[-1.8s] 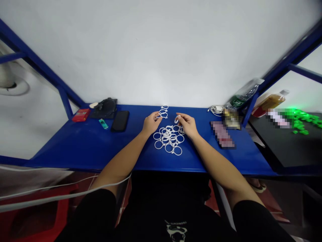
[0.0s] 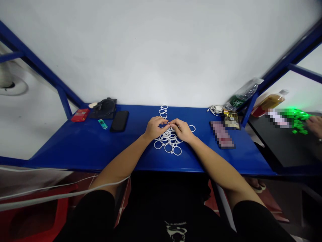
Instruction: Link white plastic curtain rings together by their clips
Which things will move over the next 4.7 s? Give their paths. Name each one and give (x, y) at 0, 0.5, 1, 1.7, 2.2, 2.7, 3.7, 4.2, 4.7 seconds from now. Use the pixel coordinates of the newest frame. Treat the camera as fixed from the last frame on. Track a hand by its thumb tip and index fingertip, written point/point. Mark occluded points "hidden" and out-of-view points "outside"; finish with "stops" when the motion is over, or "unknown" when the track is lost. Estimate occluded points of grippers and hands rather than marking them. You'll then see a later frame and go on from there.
white curtain ring: (164, 115) (164, 115) (164, 115) (164, 115) (164, 115) (163, 119) (169, 124) hidden hidden
left hand: (170, 125)/(168, 123) (171, 129)/(172, 125) (171, 130)/(172, 127) (170, 127)/(169, 128) (170, 122)/(170, 124) (162, 123)/(165, 120) (170, 125)/(169, 125) (170, 127)/(169, 129) (165, 119)/(165, 112)
right hand: (171, 124)/(169, 125) (178, 120)/(173, 119) (177, 125)/(172, 124) (172, 126)/(171, 126) (173, 123)/(173, 124) (173, 125)/(173, 126) (172, 125)/(169, 124) (172, 126)/(170, 128) (176, 124)/(174, 125)

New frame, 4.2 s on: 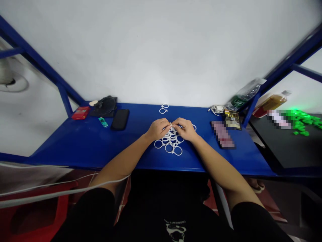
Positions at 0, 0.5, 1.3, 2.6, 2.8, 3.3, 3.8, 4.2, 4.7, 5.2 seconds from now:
white curtain ring: (163, 111) (163, 111) (167, 117) hidden hidden hidden hidden hidden hidden hidden
white curtain ring: (165, 106) (165, 106) (165, 106) (165, 106) (165, 106) (165, 106) (165, 106) (166, 107) (169, 120) (170, 122)
left hand: (170, 126)/(169, 129) (165, 119)/(166, 111) (169, 120)/(169, 117) (170, 122)/(170, 120) (171, 123)/(170, 121) (170, 121)/(170, 122) (171, 126)/(172, 121) (171, 126)/(174, 120) (170, 121)/(172, 117) (171, 121)/(171, 122)
right hand: (172, 125)/(171, 127) (177, 123)/(175, 124) (174, 122)/(172, 116) (173, 123)/(169, 120) (172, 124)/(170, 121) (172, 123)/(169, 122) (167, 110)/(165, 108) (168, 110)/(165, 106) (173, 121)/(170, 116) (172, 121)/(171, 121)

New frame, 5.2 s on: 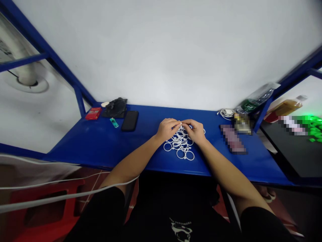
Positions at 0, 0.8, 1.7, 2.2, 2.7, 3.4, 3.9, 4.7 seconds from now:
pile of white curtain rings: (180, 142) (180, 138) (180, 125) (179, 124) (180, 124) (181, 122) stops
white curtain ring: (190, 155) (190, 155) (190, 155) (184, 137) (186, 130) hidden hidden hidden
left hand: (181, 124)/(181, 124) (176, 148)/(180, 123) (180, 133)/(177, 119) (179, 132)/(176, 121) (180, 136)/(177, 121) (177, 132)/(177, 122) (176, 131)/(177, 121) (177, 130)/(176, 117)
right hand: (183, 124)/(181, 124) (181, 148)/(179, 125) (180, 137)/(179, 119) (183, 138)/(180, 122) (185, 131)/(181, 120) (180, 137)/(180, 120) unknown

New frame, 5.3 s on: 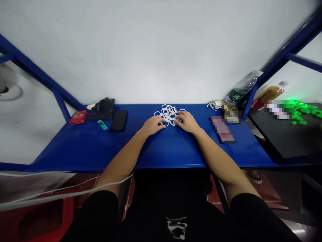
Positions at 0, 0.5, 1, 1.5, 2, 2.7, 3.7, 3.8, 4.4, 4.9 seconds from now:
white curtain ring: hidden (175, 124) (170, 125) (170, 130) (172, 134) (175, 139) stops
left hand: (165, 126)/(165, 122) (166, 121)/(166, 118) (169, 123)/(170, 122) (169, 126)/(166, 129) (171, 126)/(169, 128) (162, 117)/(161, 114) (167, 124)/(167, 121) (166, 123)/(166, 120) (148, 116)/(138, 112) (149, 117)/(137, 112)
right hand: (175, 122)/(174, 119) (173, 122)/(173, 123) (171, 122)/(166, 118) (171, 125)/(170, 125) (175, 125)/(170, 124) (181, 122)/(177, 118) (177, 124)/(173, 120) stops

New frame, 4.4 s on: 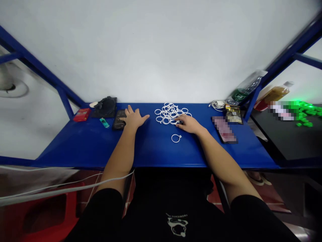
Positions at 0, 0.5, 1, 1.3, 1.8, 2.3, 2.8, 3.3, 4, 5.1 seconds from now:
white curtain ring: hidden hidden (175, 122) (172, 121) (171, 122) (167, 123) (169, 129) (174, 131) stops
white curtain ring: hidden hidden hidden hidden hidden hidden hidden (173, 119) (173, 123) (171, 135)
left hand: (149, 115)/(139, 110) (151, 116)/(138, 111) (172, 127)/(173, 119) (171, 123)/(171, 120) (171, 122)/(171, 124) (167, 121)/(172, 119) (172, 127)/(174, 125) (171, 125)/(172, 123) (172, 125)/(171, 127) (171, 125)/(173, 123)

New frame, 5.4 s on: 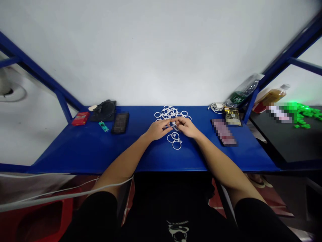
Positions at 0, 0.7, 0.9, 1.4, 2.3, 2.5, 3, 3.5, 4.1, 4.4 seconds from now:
white curtain ring: hidden hidden hidden hidden hidden (180, 119) (178, 123) (181, 128) (190, 134) (190, 134)
left hand: (171, 127)/(172, 122) (171, 128)/(167, 132) (171, 128)/(167, 131) (171, 127)/(170, 128) (170, 128)/(170, 127) (170, 128)/(170, 126) (170, 129)/(170, 126) (170, 129)/(170, 127) (168, 129)/(170, 129) (173, 132)/(173, 131)
right hand: (177, 126)/(170, 122) (175, 129)/(172, 129) (175, 128)/(172, 128) (182, 120)/(177, 117) (185, 119)/(182, 115) (181, 119)/(178, 118) (181, 122)/(177, 123) (181, 122)/(176, 120) (181, 126)/(175, 123) (184, 118)/(180, 113)

